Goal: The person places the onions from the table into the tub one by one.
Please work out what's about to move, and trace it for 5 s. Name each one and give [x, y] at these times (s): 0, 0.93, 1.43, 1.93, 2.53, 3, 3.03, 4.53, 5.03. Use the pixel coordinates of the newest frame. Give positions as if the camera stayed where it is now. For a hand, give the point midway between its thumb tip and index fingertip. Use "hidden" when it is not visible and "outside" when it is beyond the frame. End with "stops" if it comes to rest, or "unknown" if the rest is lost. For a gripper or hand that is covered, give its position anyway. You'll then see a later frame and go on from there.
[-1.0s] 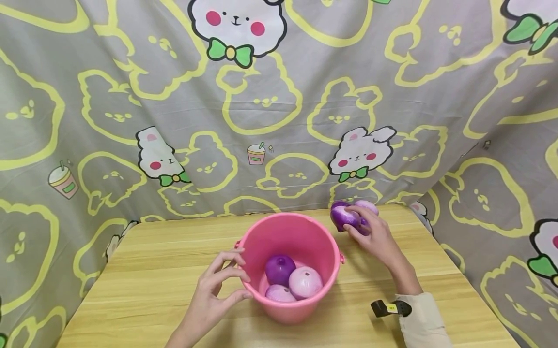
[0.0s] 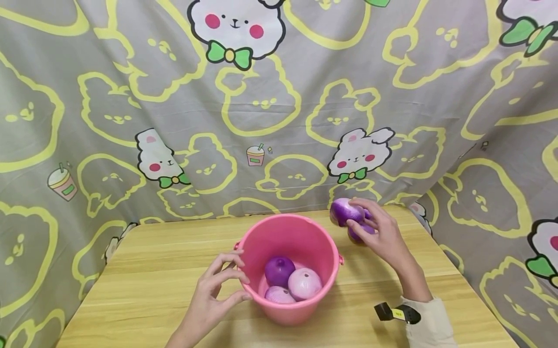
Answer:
purple and white onion: [348, 212] [349, 207] [350, 206] [350, 205] [347, 207] [345, 209] [344, 209] [323, 222] [319, 224]
right hand: [352, 215] [356, 213] [358, 213] [358, 215] [358, 219] [356, 220] [355, 220] [335, 233] [330, 235]

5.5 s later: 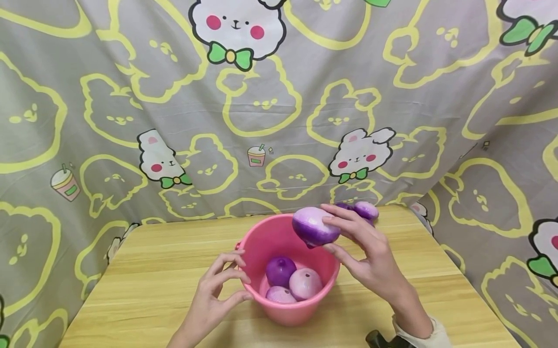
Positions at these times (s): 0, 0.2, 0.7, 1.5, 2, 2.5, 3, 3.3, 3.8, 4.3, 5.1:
purple and white onion: [316, 226] [313, 227] [305, 233] [267, 272] stops
right hand: [325, 235] [322, 236] [313, 241] [314, 242] [331, 227] [344, 220] [349, 216] [352, 214] [353, 215] [355, 215] [358, 215]

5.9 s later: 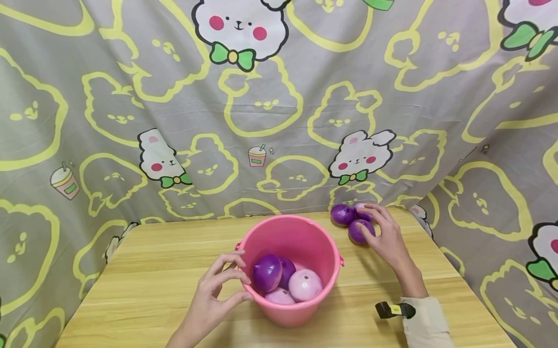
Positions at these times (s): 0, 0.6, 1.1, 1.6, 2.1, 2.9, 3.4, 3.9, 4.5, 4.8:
right hand: [360, 219] [361, 223] [362, 227] stops

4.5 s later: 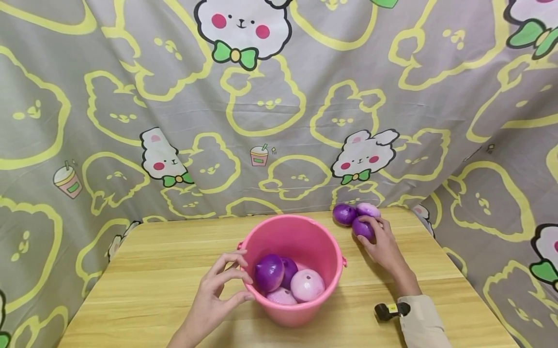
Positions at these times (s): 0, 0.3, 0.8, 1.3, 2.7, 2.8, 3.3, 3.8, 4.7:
purple and white onion: [365, 228] [366, 226] [366, 223] [367, 221] [370, 214] [370, 213] [371, 211] stops
right hand: [362, 229] [363, 228] [364, 226] [364, 223] [366, 217] [366, 216] stops

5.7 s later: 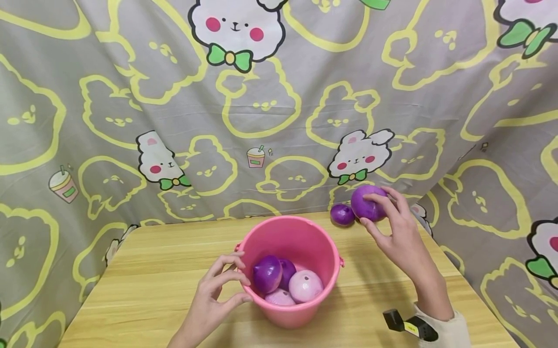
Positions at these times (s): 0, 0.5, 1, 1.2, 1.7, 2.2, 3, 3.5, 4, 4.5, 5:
purple and white onion: [369, 203] [369, 203] [369, 202] [368, 203] [365, 204] [358, 207] [345, 214] [338, 217] [333, 220] [322, 225] [318, 229]
right hand: [366, 211] [366, 212] [366, 212] [366, 212] [361, 214] [356, 218] [342, 226] [336, 232] [331, 235] [323, 241] [317, 243]

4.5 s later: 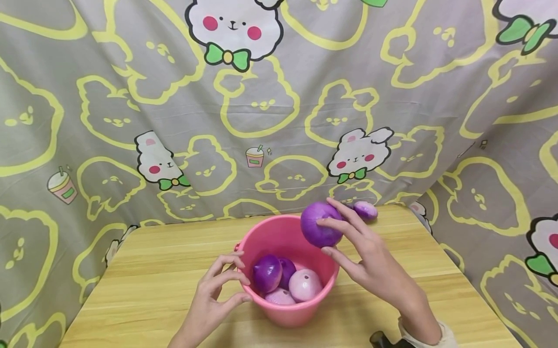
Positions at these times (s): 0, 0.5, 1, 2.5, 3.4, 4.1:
purple and white onion: [322, 224] [317, 228] [311, 233] [290, 255] stops
right hand: [322, 240] [317, 242] [314, 243] [342, 225] [345, 213] [345, 209]

